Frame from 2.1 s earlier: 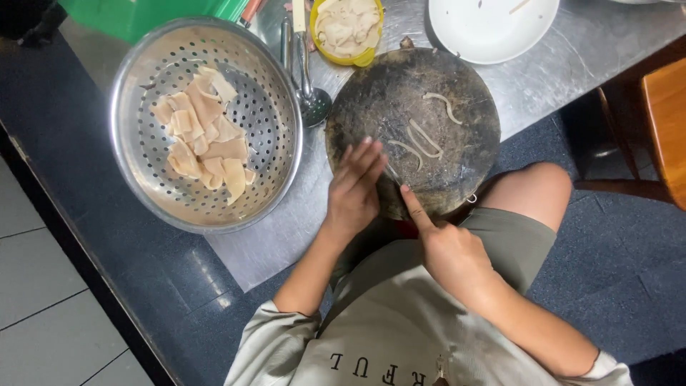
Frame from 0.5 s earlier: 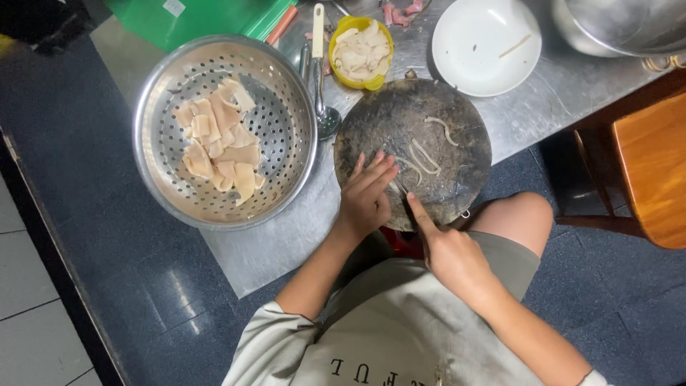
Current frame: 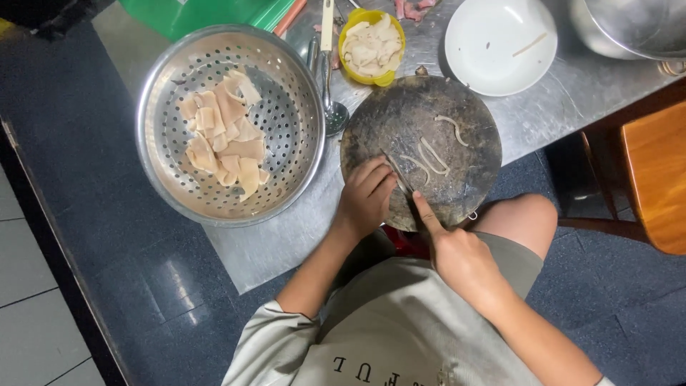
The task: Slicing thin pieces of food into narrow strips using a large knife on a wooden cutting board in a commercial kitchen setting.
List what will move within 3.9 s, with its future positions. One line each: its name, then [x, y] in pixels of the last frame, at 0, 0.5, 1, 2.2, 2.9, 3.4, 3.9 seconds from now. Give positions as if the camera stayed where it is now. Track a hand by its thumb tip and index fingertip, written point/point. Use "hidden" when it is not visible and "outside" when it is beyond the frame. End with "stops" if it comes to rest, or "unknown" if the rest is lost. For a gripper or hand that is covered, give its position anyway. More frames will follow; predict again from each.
large kitchen knife with black handle: [405, 184] [405, 182] [420, 199] [400, 191] [398, 185] [406, 189] [403, 189]
left hand: [395, 183]/[397, 175] [393, 181]/[395, 179] [396, 181]/[396, 181] [395, 183]/[394, 189] [394, 182]/[392, 184] [374, 188]/[400, 166] [372, 186]/[398, 167]
right hand: [440, 245]/[419, 194] [435, 242]/[418, 192] [454, 259]/[434, 212] [435, 245]/[413, 201] [439, 241]/[414, 200] [438, 242]/[417, 196] [438, 240]/[413, 194]

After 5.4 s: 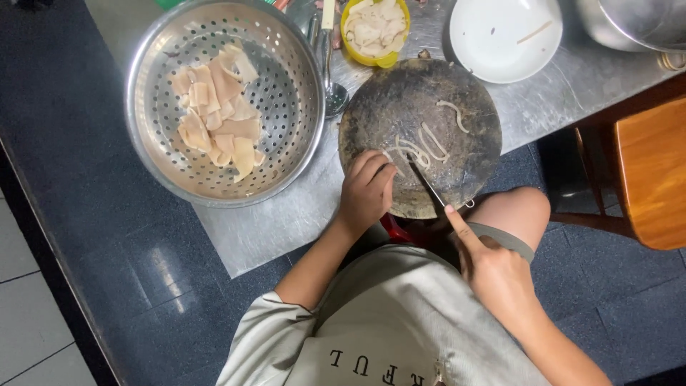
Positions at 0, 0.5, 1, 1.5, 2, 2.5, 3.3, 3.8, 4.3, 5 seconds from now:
large kitchen knife with black handle: [431, 190] [403, 182] [401, 177] [401, 175] [399, 170] [405, 174] [403, 173] [393, 161] [421, 200] [480, 169]
left hand: [389, 169]/[394, 170] [393, 168]/[392, 166] [392, 168]/[393, 167] [386, 162]/[385, 160] [387, 163]/[384, 154] [383, 167]/[394, 151] [372, 159]/[395, 149] [378, 158]/[381, 147] [382, 162]/[383, 150] [410, 181]/[404, 150]
right hand: [461, 249]/[453, 207] [432, 234]/[413, 192] [432, 232]/[411, 189] [430, 228]/[411, 185] [435, 228]/[413, 181] [442, 224]/[415, 180] [440, 227]/[415, 181] [422, 210]/[405, 167] [453, 252]/[433, 219] [505, 191]/[493, 161]

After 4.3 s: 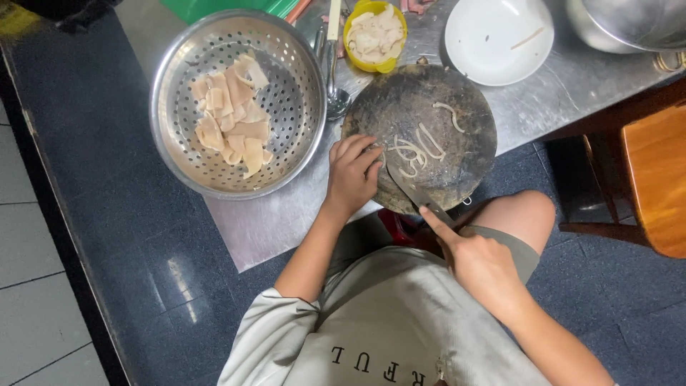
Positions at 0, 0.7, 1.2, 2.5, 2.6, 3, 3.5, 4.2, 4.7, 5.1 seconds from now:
large kitchen knife with black handle: [416, 195] [475, 167] [441, 197] [486, 154] [465, 167] [443, 177] [579, 89] [507, 185] [499, 186] [489, 199]
bunch of thin pale food strips: [416, 150] [420, 152] [406, 166] [495, 33] stops
small clump of curled pale food strips: hidden hidden hidden [450, 122] [436, 129] [421, 141] [477, 45] hidden hidden hidden
flat pale slice of food: hidden hidden hidden hidden hidden hidden hidden [234, 124] [415, 174] [415, 151]
left hand: [382, 160]/[382, 149] [407, 178]/[401, 149] [407, 166]/[401, 146] [401, 141]/[411, 129] [412, 136]/[428, 121] [414, 138]/[422, 136] [447, 59]/[468, 52] [233, 152]/[238, 155] [434, 190]/[402, 179] [428, 161]/[414, 154]
right hand: [446, 245]/[428, 213] [499, 188]/[488, 159] [458, 214]/[446, 186] [504, 179]/[497, 151] [483, 186]/[476, 159] [460, 190]/[454, 162] [585, 125]/[586, 88] [517, 225]/[521, 185] [511, 224]/[514, 190] [510, 239]/[509, 203]

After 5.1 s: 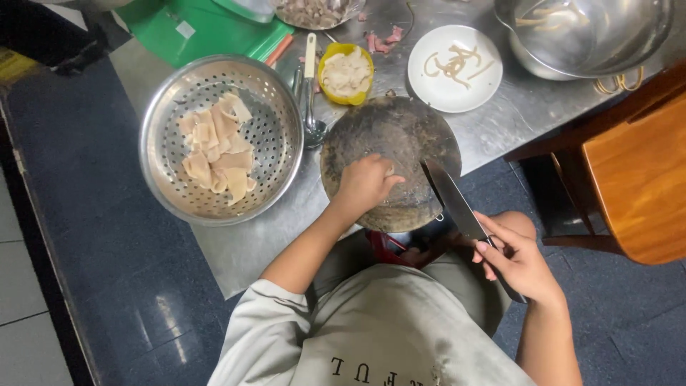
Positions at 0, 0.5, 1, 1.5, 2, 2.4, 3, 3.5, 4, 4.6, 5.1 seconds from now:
large kitchen knife with black handle: [459, 211] [447, 209] [457, 216] [424, 211] [408, 206] [405, 201] [395, 191] [390, 182] [392, 181] [396, 175] [395, 174]
flat pale slice of food: [389, 170] [385, 196] [380, 185] [382, 179] [382, 177] [383, 171] [379, 165] hidden hidden [384, 170] [383, 169]
left hand: [401, 179]/[388, 173] [398, 217]/[399, 199] [384, 192]/[389, 185] [383, 176]/[380, 176] [381, 188]/[386, 185] [390, 184]/[389, 179] [385, 173]/[384, 172] [384, 173]/[383, 170] [382, 174]/[390, 155] [386, 171]/[394, 153] [386, 171]/[395, 153]
right hand: [481, 248]/[476, 213] [467, 243]/[461, 209] [476, 252]/[471, 219] [447, 251]/[439, 220] [423, 241]/[415, 210] [417, 238]/[409, 203] [412, 242]/[403, 204] [407, 243]/[400, 196] [412, 236]/[402, 192] [420, 228]/[407, 185] [417, 228]/[404, 182]

